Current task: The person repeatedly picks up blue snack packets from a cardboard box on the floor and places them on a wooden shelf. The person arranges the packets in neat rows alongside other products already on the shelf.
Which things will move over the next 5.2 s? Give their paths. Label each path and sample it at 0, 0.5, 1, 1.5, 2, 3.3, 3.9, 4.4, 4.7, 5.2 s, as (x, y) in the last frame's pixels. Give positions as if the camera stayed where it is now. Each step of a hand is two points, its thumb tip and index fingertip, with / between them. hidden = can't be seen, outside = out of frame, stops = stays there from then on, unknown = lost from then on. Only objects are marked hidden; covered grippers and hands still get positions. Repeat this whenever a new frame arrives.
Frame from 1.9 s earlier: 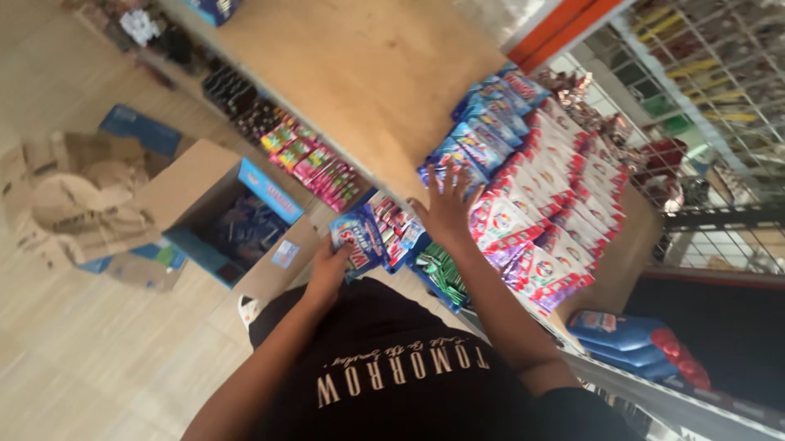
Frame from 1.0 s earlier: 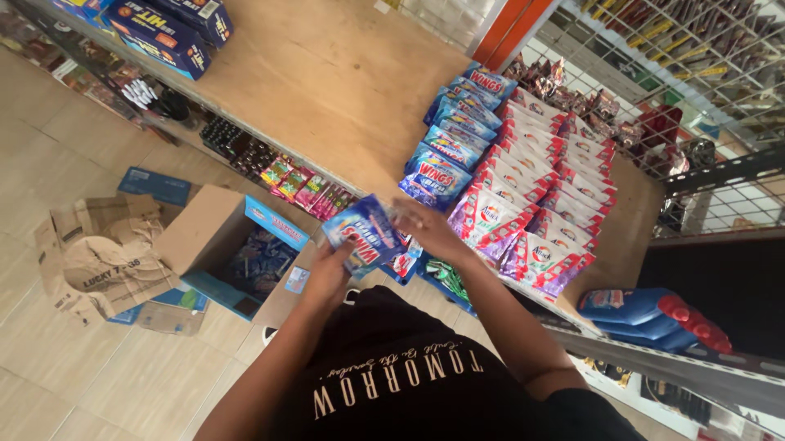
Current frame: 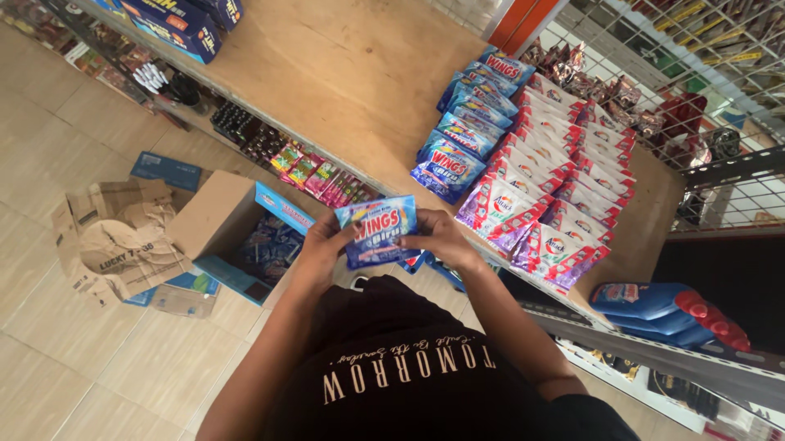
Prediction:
blue Wings packet: (378, 232) (386, 228) (388, 249) (433, 176) (454, 197) stops
left hand: (357, 229)/(359, 215) (369, 244)/(371, 238) (371, 250)/(369, 247) (370, 258)/(362, 239) (368, 255)/(366, 239) (280, 334)/(278, 332) (297, 303)/(278, 303) (292, 274)/(274, 271) (298, 279)/(281, 275) (273, 302)/(248, 302)
right hand: (402, 242)/(396, 229) (397, 240)/(393, 228) (400, 250)/(400, 230) (451, 174)/(458, 155) (422, 195)/(431, 161) (306, 311)/(290, 295) (290, 274)/(289, 256) (297, 245)/(302, 234) (301, 255)/(308, 245) (257, 283)/(261, 270)

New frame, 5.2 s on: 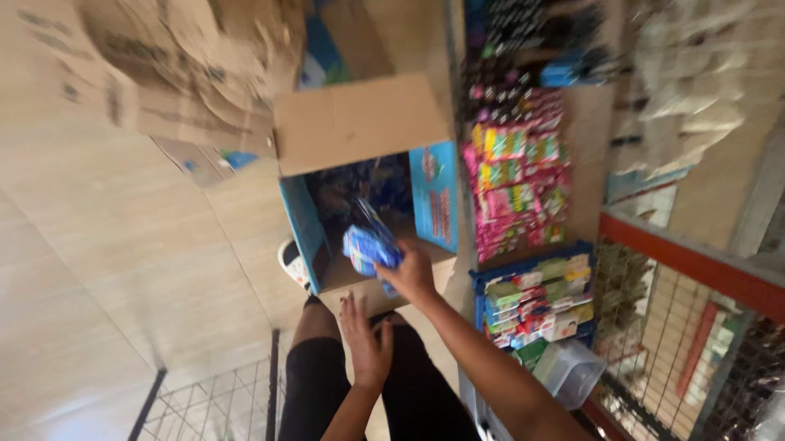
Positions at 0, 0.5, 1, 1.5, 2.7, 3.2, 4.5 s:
blue Wings packet: (370, 246) outside outside outside outside outside outside
blue Wings packet: hidden (387, 397) outside outside outside outside hidden
left hand: (387, 323)/(362, 296) (341, 363)/(387, 339) outside outside outside outside outside
right hand: (377, 266)/(391, 251) outside/(416, 432) outside outside outside outside outside

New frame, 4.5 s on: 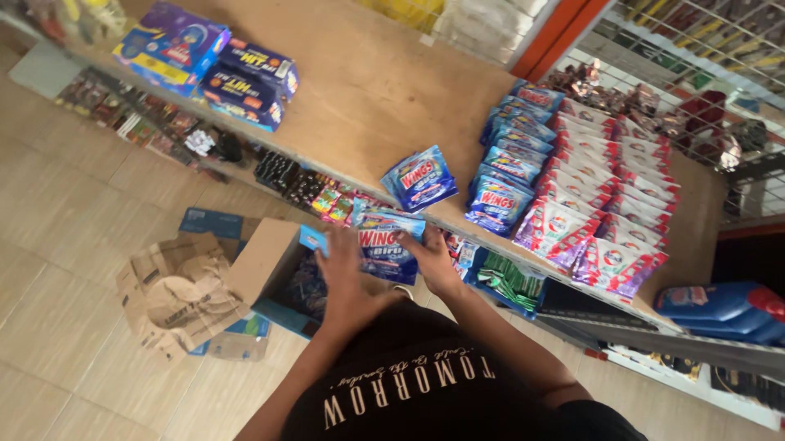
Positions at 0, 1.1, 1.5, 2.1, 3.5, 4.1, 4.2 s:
blue Wings packet: (388, 245) (432, 247) (437, 244) (419, 243) stops
left hand: (400, 294)/(350, 231) (383, 247)/(385, 242) (387, 245)/(391, 239) (372, 246)/(372, 241) stops
right hand: (399, 235)/(402, 215) (420, 253)/(423, 226) (429, 255)/(438, 231) (452, 235)/(476, 206) (449, 229)/(472, 202) (448, 216)/(472, 200) (451, 212)/(475, 196)

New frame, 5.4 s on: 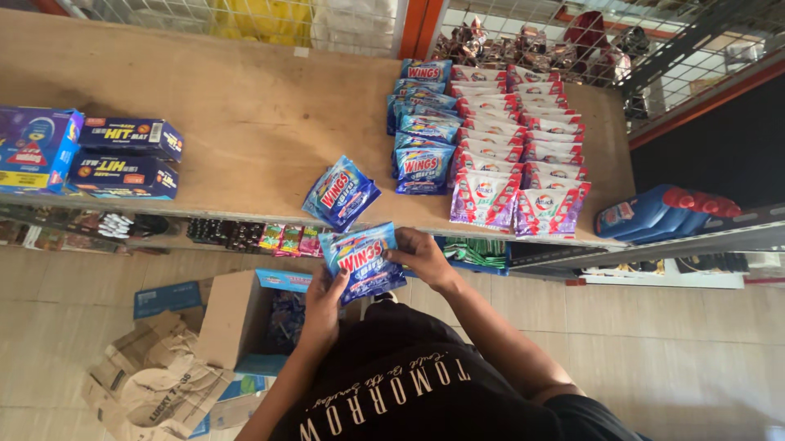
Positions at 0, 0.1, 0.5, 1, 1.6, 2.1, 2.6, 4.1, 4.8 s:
blue Wings packet: (364, 262) (363, 264) (370, 259) (423, 177) stops
blue Wings packet: hidden hidden hidden (341, 254) (342, 253) (342, 257) (362, 254) (255, 392) (277, 389)
left hand: (344, 272)/(345, 259) (344, 274)/(345, 262) (332, 269)/(341, 261) (316, 264)/(326, 262) (316, 266)/(326, 261) (317, 267)/(326, 263) (338, 268)/(346, 263) (249, 385)/(253, 380) (278, 392)/(281, 382)
right hand: (385, 256)/(382, 242) (386, 263)/(383, 243) (384, 253)/(381, 238) (437, 176)/(445, 167) (395, 214)/(400, 189) (392, 207)/(407, 176) (379, 250)/(372, 239) (256, 370)/(263, 369) (286, 370)/(287, 365)

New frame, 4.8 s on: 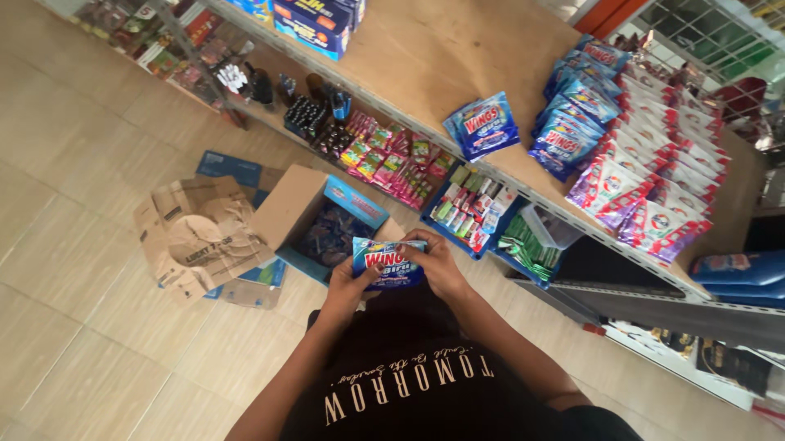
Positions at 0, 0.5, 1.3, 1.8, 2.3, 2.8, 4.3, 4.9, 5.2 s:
blue Wings packet: (388, 262) (450, 241) (571, 159) stops
small stack of blue Wings packets: (483, 126) (483, 126) (483, 126) (483, 126) (491, 129) (510, 176) (487, 214) (462, 221) (461, 221)
left hand: (377, 269)/(378, 263) (444, 243)/(442, 236) (522, 219)/(517, 205) (514, 225)/(510, 214) (497, 238)/(492, 228) (492, 224)/(469, 210) (492, 220)/(484, 213) (466, 230)/(462, 222) (462, 229)/(458, 221)
right hand: (401, 251)/(402, 248) (471, 233)/(468, 222) (567, 175)/(573, 154) (556, 164)/(565, 139) (506, 142)/(522, 116) (526, 189)/(528, 159) (527, 198)/(535, 167) (494, 170)/(498, 148) (511, 147)/(510, 143)

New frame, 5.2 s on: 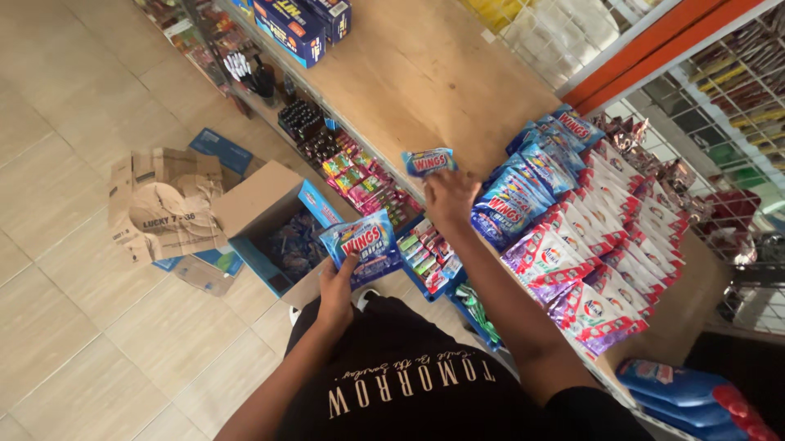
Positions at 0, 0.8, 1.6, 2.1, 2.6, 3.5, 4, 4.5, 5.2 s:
small stack of blue Wings packets: (363, 247) (334, 223) (342, 284) (472, 163) (491, 116) (472, 138) (472, 138) hidden hidden
blue Wings packet: (429, 163) (334, 231) hidden hidden hidden hidden hidden hidden hidden
left hand: (353, 255)/(355, 247) (322, 233)/(330, 221) (327, 272)/(335, 263) (353, 225)/(361, 215) (343, 199)/(350, 189) (250, 254)/(253, 248) (285, 333)/(285, 329) (319, 294)/(314, 290) (329, 292)/(324, 288)
right hand: (426, 185)/(426, 181) (333, 268)/(323, 257) (348, 289)/(370, 257) (474, 170)/(508, 153) (493, 124)/(528, 107) (325, 182)/(312, 154) (314, 277)/(304, 264) (314, 275)/(315, 260) (313, 269)/(318, 259)

